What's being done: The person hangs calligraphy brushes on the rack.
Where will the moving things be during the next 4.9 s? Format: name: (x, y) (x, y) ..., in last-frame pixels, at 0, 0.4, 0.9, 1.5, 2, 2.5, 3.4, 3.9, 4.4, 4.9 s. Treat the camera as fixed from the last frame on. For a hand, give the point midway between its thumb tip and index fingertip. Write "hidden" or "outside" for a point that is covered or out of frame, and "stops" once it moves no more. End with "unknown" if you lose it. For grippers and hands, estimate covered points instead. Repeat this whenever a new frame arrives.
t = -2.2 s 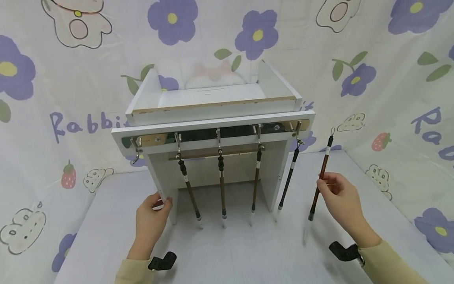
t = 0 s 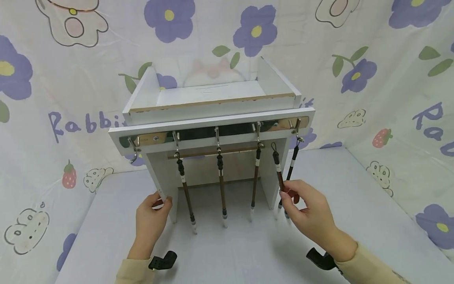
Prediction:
brown calligraphy brush with black ends and hanging loop: (282, 185) (264, 189) (244, 191) (235, 193) (221, 192) (207, 196) (174, 195) stops
right hand: (281, 186) (265, 190) (249, 192) (239, 192) (228, 192) (214, 195) (190, 196) stops

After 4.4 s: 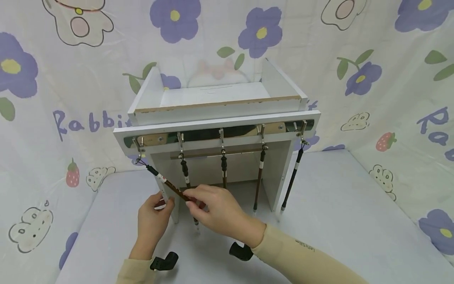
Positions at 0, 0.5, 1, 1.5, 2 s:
brown calligraphy brush with black ends and hanging loop: (180, 194) (180, 194) (175, 199) (166, 199) (164, 199)
right hand: (194, 194) (193, 196) (194, 207) (182, 205) (180, 204)

